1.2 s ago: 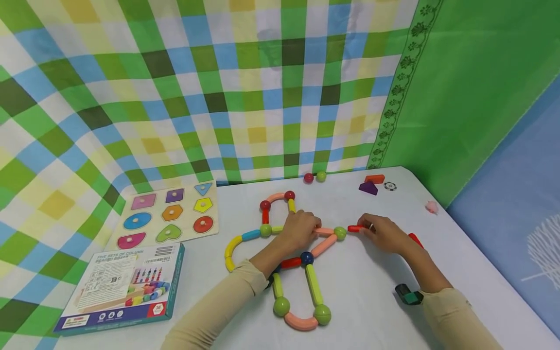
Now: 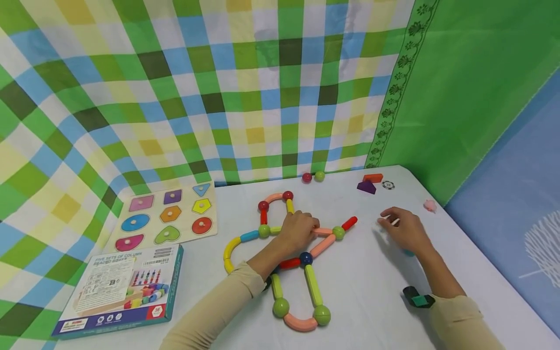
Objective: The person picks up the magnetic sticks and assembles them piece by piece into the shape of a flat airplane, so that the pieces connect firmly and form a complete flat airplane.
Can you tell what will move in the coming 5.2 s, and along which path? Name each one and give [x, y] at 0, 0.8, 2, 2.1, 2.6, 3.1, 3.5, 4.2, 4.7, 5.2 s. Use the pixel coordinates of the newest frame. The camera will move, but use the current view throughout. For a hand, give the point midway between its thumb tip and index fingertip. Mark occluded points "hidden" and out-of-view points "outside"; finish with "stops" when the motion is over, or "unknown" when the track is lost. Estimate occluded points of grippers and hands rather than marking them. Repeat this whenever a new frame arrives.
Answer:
short red magnetic stick: [408, 237] [403, 237] [350, 241] [350, 243] [346, 247] stops
green magnetic ball: [319, 176] [319, 176] [319, 176] [319, 176] [319, 176] [319, 176] [319, 179] [344, 201] [355, 224] [354, 226]
right hand: [386, 221] [412, 244] [358, 242] [359, 235] [337, 187] [326, 177] [324, 180] [347, 204] [359, 226] [359, 227]

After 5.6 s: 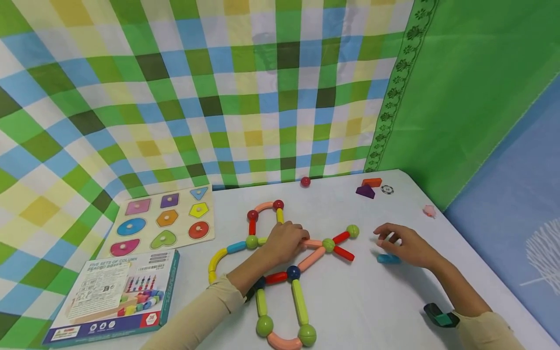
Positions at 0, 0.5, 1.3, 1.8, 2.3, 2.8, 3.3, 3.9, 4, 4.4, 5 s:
short blue magnetic stick: [388, 259] [390, 261] [361, 243] [359, 246] stops
red magnetic ball: [305, 182] [305, 182] [305, 182] [305, 182] [305, 182] [305, 182] [306, 184] [305, 185] [306, 187] [311, 182] [364, 246]
right hand: [381, 241] [395, 264] [367, 247] [363, 247] [349, 204] [312, 181] [310, 183] [309, 186] [310, 187] [315, 185] [366, 250]

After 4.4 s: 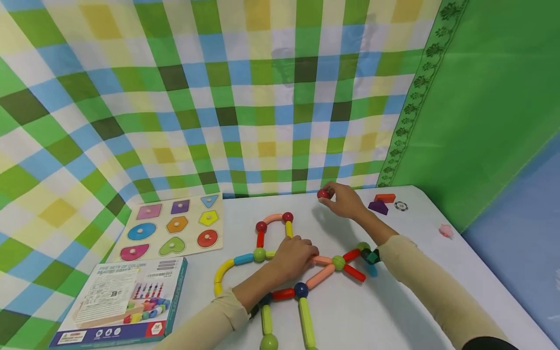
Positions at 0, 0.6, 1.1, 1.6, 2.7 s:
red magnetic ball: [323, 194] [378, 265] [376, 281] stops
right hand: [327, 198] [379, 268] [376, 283] [376, 265] unknown

